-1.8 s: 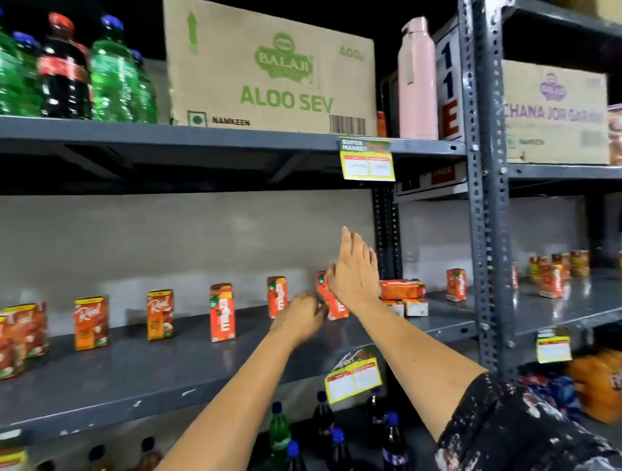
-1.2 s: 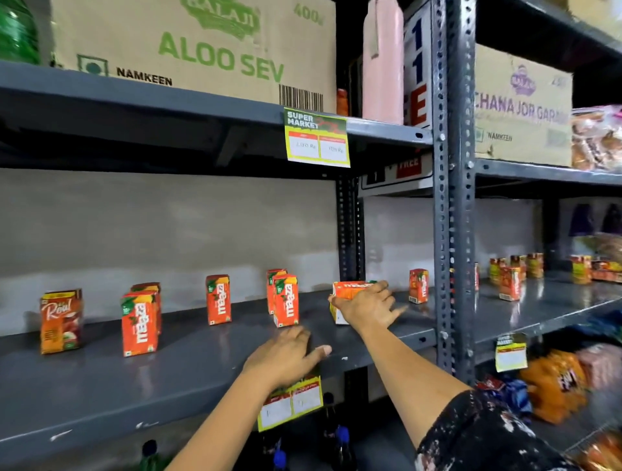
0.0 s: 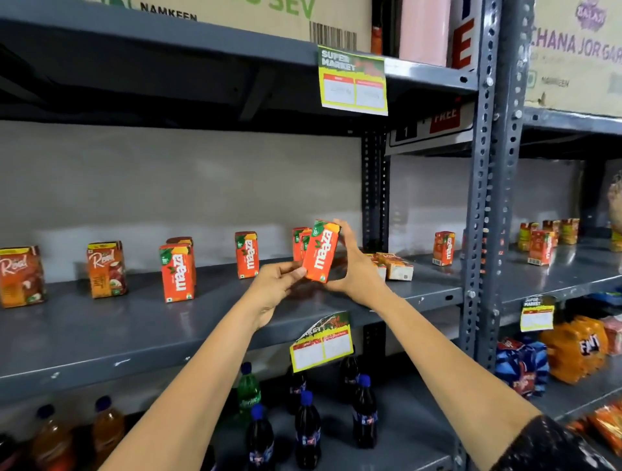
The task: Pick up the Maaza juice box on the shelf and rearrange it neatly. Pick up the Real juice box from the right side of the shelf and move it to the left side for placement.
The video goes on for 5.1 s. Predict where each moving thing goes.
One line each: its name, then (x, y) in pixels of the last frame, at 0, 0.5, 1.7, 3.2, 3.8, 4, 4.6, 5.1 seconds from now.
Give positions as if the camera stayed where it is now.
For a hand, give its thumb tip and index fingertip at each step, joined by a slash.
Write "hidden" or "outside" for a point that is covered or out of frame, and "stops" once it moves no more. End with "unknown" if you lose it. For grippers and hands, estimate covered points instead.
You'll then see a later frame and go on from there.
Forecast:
red-orange Maaza juice box: (322, 252) (251, 263) stops
orange Real juice box: (396, 266) (396, 266) (401, 269) (288, 211) (76, 276) (85, 282) stops
left hand: (303, 271)/(308, 267) (245, 284)/(240, 286) (386, 290)/(357, 277) (237, 297)/(220, 309) (89, 325)/(72, 312) (85, 325)/(66, 323) (225, 306)/(207, 301) (336, 292)/(318, 287)
right hand: (317, 283)/(335, 218) (266, 275)/(259, 264) (381, 264)/(390, 264) (304, 198)/(282, 209) (86, 269)/(89, 262) (94, 276)/(104, 267) (220, 234)/(212, 233) (362, 259)/(381, 261)

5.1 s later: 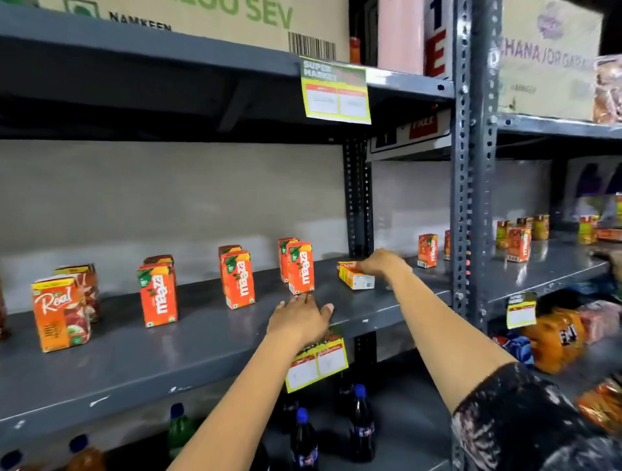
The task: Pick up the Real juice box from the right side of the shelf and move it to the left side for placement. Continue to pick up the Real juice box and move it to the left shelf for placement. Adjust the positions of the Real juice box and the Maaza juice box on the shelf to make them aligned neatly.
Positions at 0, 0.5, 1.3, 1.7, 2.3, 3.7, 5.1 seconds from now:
orange Real juice box: (356, 275) (340, 261) (338, 253) (334, 244) (17, 274) outside outside
left hand: (328, 303)/(310, 299) (327, 303)/(311, 295) (327, 304)/(311, 304) (306, 312)/(289, 298) outside outside outside
right hand: (352, 267)/(371, 268) (336, 269)/(338, 267) (355, 250)/(341, 249) (345, 241)/(333, 245) (26, 268)/(11, 276) outside (24, 347)/(102, 332)

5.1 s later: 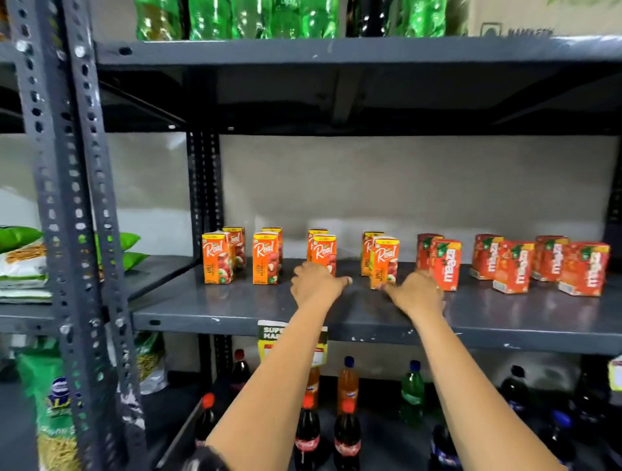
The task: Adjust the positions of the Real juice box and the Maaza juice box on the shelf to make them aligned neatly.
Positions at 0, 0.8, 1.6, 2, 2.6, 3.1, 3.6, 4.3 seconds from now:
red-orange Maaza juice box: (514, 267) (514, 267) (514, 267) (514, 267) (519, 264) (520, 263) (522, 265) (531, 268)
left hand: (349, 279)/(308, 268) (331, 281)/(303, 273) (332, 280)/(306, 274) (383, 290)/(361, 288) (472, 288)/(415, 277) (463, 285)/(421, 273) (463, 286)/(422, 275) (511, 301)/(466, 287)
right hand: (374, 281)/(409, 285) (361, 283)/(392, 279) (361, 282)/(394, 278) (409, 287)/(424, 292) (499, 286)/(525, 283) (502, 288)/(530, 281) (501, 287)/(530, 281) (575, 293)/(612, 288)

